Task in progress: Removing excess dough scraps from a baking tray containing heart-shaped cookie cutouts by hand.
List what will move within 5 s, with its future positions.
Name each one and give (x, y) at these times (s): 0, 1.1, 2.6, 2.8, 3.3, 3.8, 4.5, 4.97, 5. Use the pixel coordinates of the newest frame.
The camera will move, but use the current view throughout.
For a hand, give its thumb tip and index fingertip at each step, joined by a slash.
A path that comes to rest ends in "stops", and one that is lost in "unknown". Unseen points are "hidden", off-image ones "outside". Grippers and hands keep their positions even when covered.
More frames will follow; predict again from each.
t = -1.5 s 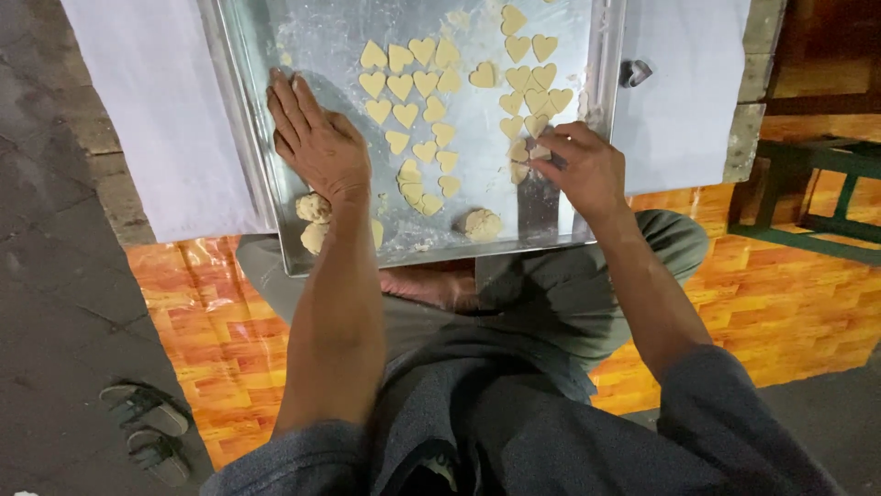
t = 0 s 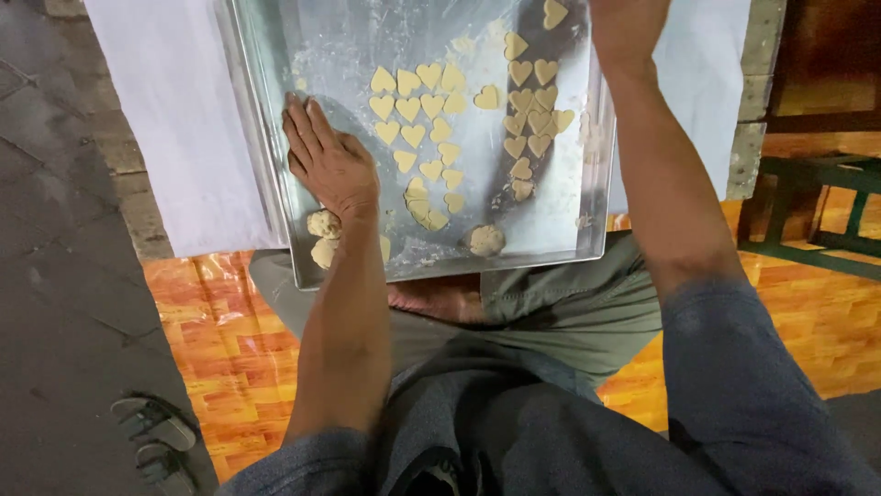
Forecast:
left hand: (333, 137)/(310, 101) (337, 137)/(313, 101) (339, 135)/(314, 98) (338, 136)/(313, 98) (336, 136)/(310, 101) (333, 111)/(299, 89) (431, 193)/(413, 182) stops
right hand: (604, 25)/(611, 5) (604, 2)/outside (588, 23)/outside (586, 19)/outside (634, 19)/outside (685, 127)/(666, 150) (696, 122)/(679, 148) stops

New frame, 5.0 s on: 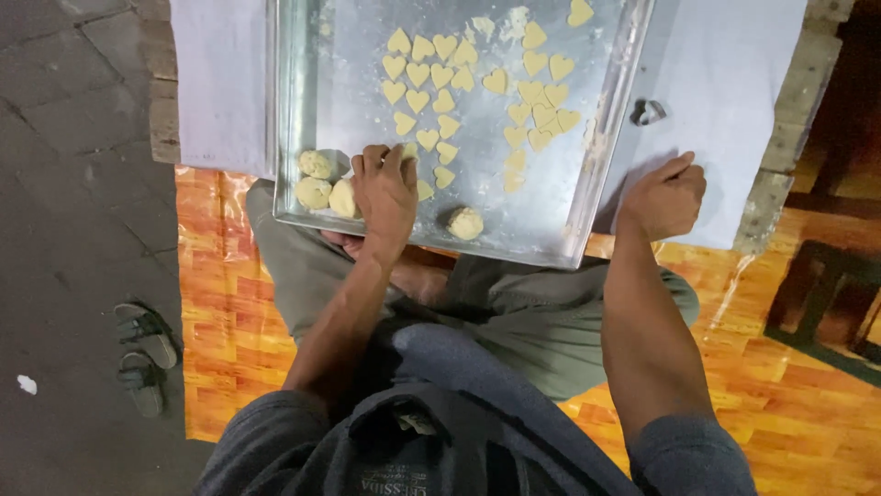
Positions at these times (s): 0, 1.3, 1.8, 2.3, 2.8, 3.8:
left hand: (416, 164)/(402, 148) outside unknown

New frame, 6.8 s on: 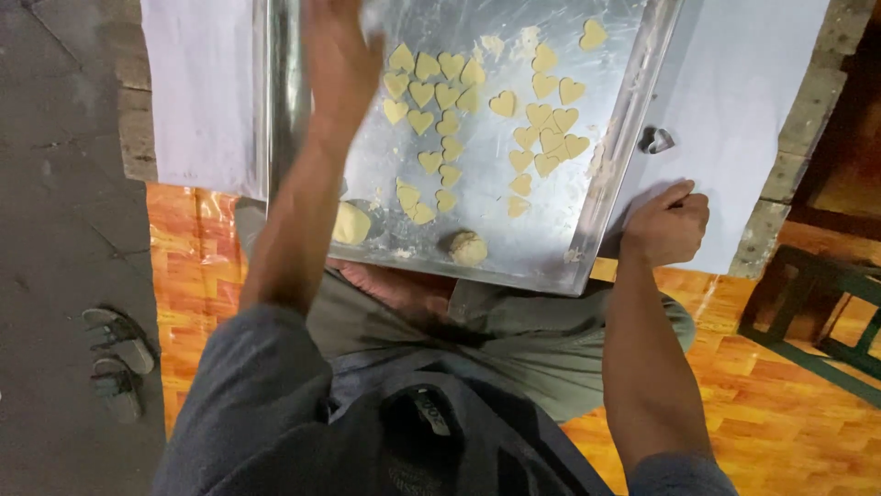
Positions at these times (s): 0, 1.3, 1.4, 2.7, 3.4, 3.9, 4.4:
right hand: (692, 186)/(672, 208) (693, 188)/(679, 207) (693, 189)/(678, 209) (676, 199)/(661, 221) (683, 204)/(673, 226) (678, 198)/(674, 224) (686, 204)/(678, 225)

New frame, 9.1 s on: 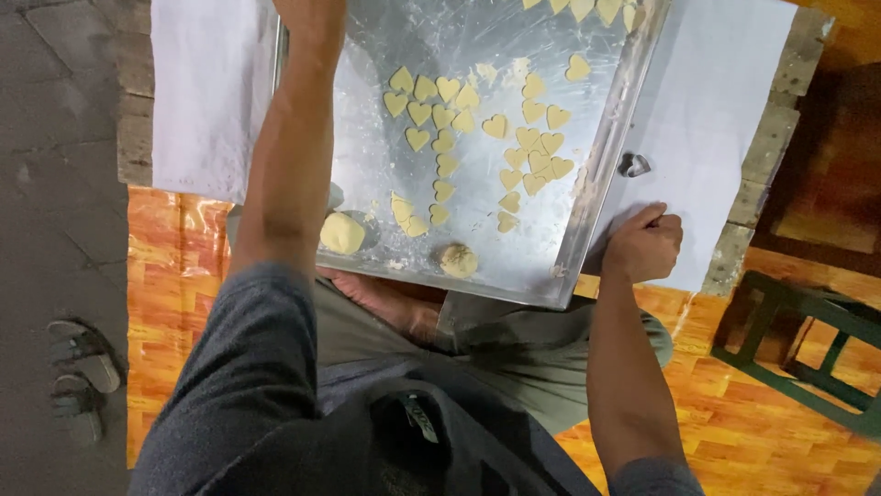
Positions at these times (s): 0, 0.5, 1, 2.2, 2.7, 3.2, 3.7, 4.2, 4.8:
right hand: (664, 205)/(656, 225) (667, 205)/(653, 226) (666, 203)/(652, 224) (661, 204)/(649, 225) (660, 204)/(652, 225) (663, 203)/(655, 224) (666, 210)/(655, 223) (529, 273)/(519, 279) (509, 273)/(506, 278)

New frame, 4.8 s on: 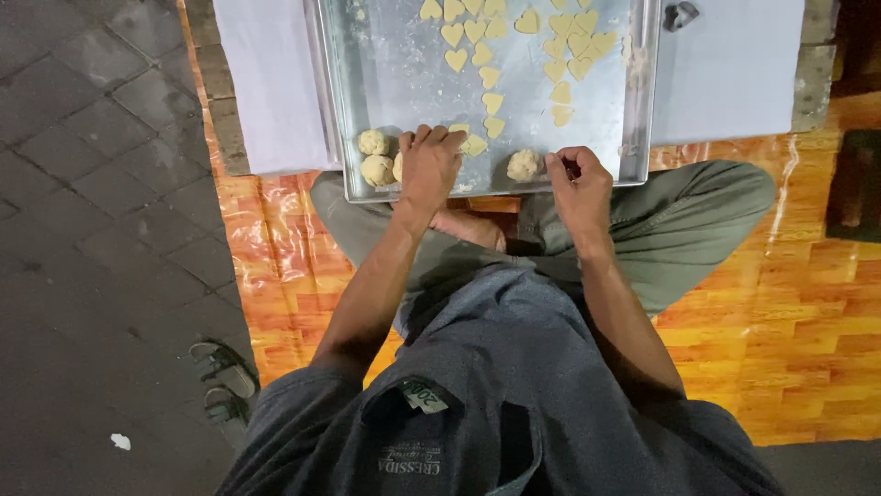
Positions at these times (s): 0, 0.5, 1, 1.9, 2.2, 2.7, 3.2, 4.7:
heart-shaped dough cutout: (458, 132) (458, 132) (458, 132) (458, 132) (458, 132) (458, 132) (452, 143) (441, 143)
small dough scrap: hidden hidden (453, 139) (538, 160) (536, 153) hidden hidden (540, 189)
left hand: (455, 154)/(461, 143) (458, 145)/(451, 150) (465, 137)/(466, 136) (445, 153)/(442, 130) (447, 149)/(442, 129) (448, 155)/(443, 136) (449, 159)/(447, 139) (444, 142)/(441, 140)
right hand: (557, 152)/(556, 161) (555, 157)/(554, 167) (543, 150)/(534, 157) (554, 147)/(540, 141) (553, 153)/(538, 140) (613, 127)/(605, 110) (632, 111)/(630, 97) (646, 98)/(656, 97)

